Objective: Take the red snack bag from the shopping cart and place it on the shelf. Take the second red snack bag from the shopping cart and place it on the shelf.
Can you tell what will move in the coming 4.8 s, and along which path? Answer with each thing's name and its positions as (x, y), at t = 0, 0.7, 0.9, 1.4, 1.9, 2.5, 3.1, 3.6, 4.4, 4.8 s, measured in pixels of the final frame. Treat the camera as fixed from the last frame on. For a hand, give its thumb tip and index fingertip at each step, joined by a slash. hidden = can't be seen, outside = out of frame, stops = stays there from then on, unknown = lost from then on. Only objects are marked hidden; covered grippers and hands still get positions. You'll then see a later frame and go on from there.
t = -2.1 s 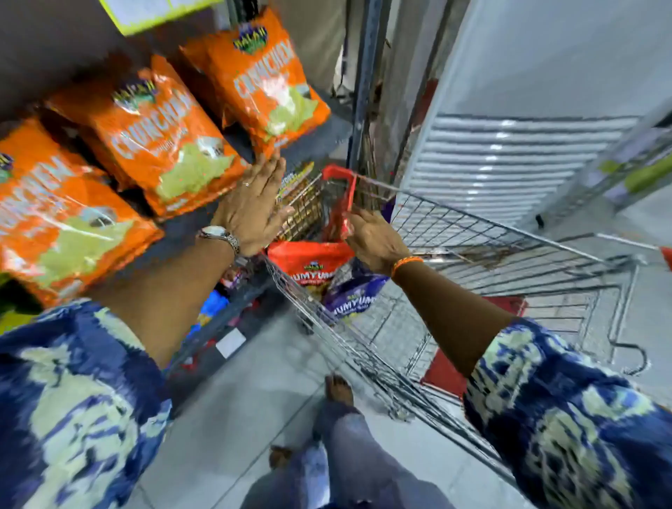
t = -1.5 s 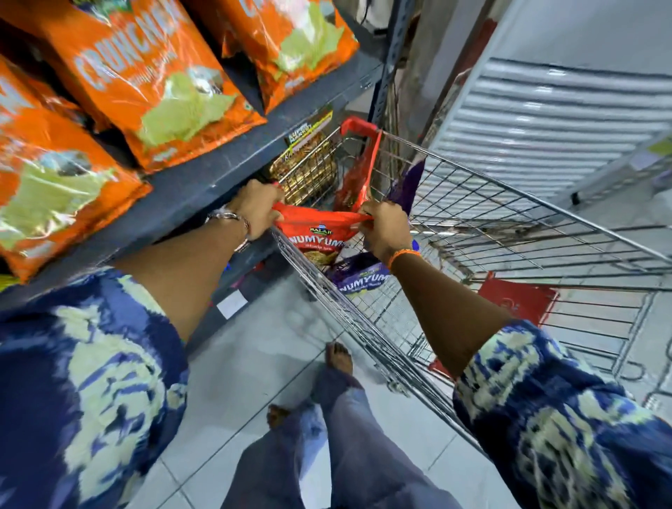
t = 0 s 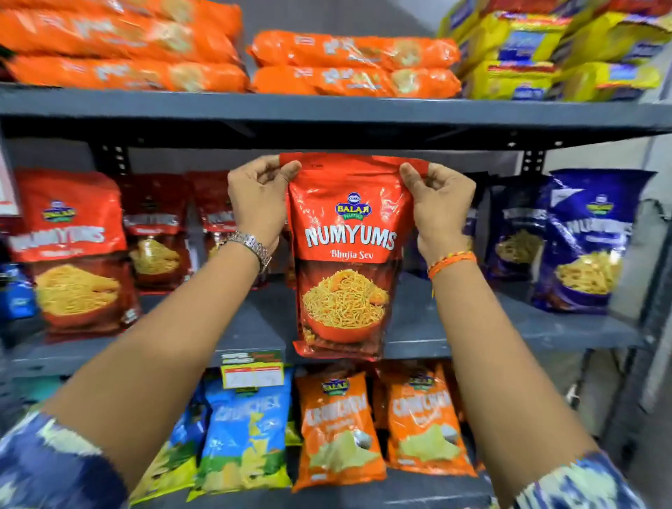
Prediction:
red Numyums snack bag: (346, 255) (224, 239) (221, 242) (227, 240) stops
red Numyums snack bag: outside outside outside outside outside outside outside outside (419, 276) (324, 239)
left hand: (292, 168)/(289, 165) (175, 182)/(174, 174) (174, 182)/(174, 174) (225, 191)/(209, 171) (467, 358)/(469, 330) outside outside (514, 484)/(512, 473) (346, 178)/(349, 173) (277, 156)/(274, 158)
right hand: (393, 170)/(395, 171) (262, 175)/(266, 175) (258, 180)/(262, 179) (343, 199)/(348, 185) (613, 379)/(610, 362) outside outside (606, 503)/(617, 497) (455, 173)/(472, 162) (357, 167)/(366, 162)

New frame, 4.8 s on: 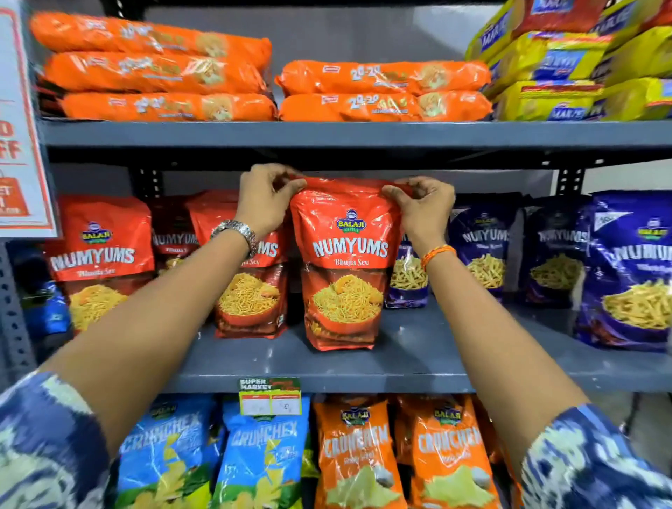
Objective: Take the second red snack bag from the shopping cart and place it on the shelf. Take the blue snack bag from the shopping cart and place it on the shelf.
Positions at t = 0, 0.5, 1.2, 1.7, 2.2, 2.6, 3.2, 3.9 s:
red Numyums snack bag: (346, 263) (332, 259) (347, 266) stops
blue Numyums snack bag: outside outside outside outside outside outside outside (597, 466)
left hand: (301, 181)/(298, 182) (278, 194)/(286, 187) (378, 238)/(377, 216) (571, 495)/(567, 454) outside outside outside (563, 363)/(556, 355)
right hand: (381, 191)/(390, 186) (370, 201)/(370, 191) (463, 247)/(478, 217) outside outside outside outside outside

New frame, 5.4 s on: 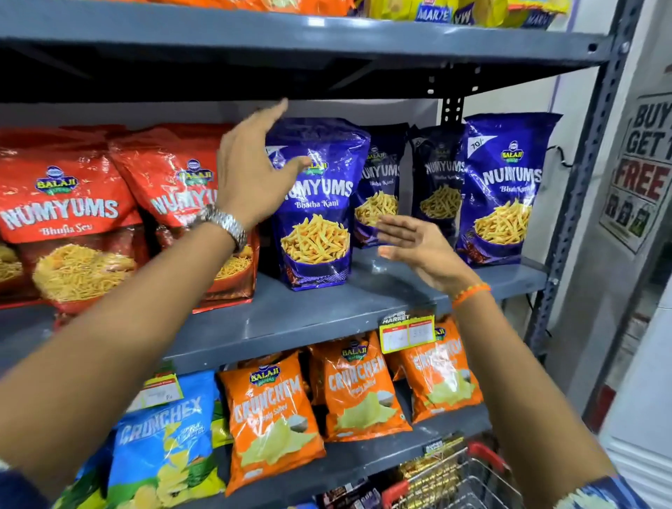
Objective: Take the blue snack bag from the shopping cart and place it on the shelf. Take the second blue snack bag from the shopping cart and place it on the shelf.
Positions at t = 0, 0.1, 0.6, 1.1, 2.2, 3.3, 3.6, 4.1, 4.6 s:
blue Numyums snack bag: outside outside outside outside (511, 435) (406, 204) (400, 206) (402, 205) (412, 208)
left hand: (314, 164)/(288, 114) (344, 200)/(321, 151) (536, 498)/(507, 446) outside (498, 359)/(496, 353) (376, 121)/(374, 118) (319, 181)/(295, 153) (317, 275)/(287, 252) (315, 286)/(280, 262)
right hand: (384, 256)/(387, 224) (430, 276)/(430, 240) outside outside outside/(524, 468) (423, 246)/(437, 217) (419, 243)/(431, 216) (414, 238)/(422, 219) (424, 244)/(430, 219)

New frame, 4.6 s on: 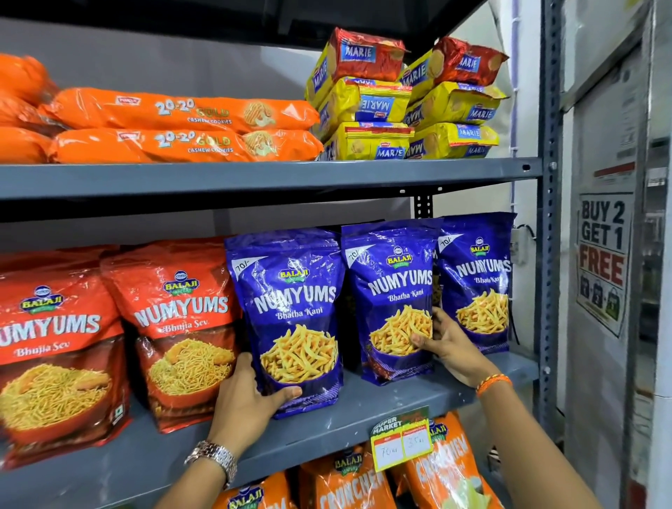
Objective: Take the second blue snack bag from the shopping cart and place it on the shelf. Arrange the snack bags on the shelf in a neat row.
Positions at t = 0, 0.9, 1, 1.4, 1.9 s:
red Numyums snack bag: (52, 352) outside (14, 366) outside outside
red Numyums snack bag: (183, 331) (154, 342) (167, 336) (157, 340) (140, 354)
left hand: (300, 394)/(263, 369) (66, 397)/outside (76, 407)/outside (50, 431)/outside (2, 463)/outside
right hand: (409, 339)/(413, 312) (163, 399)/(205, 358) (166, 391)/(229, 349) (165, 383)/(213, 349) (149, 398)/(211, 356)

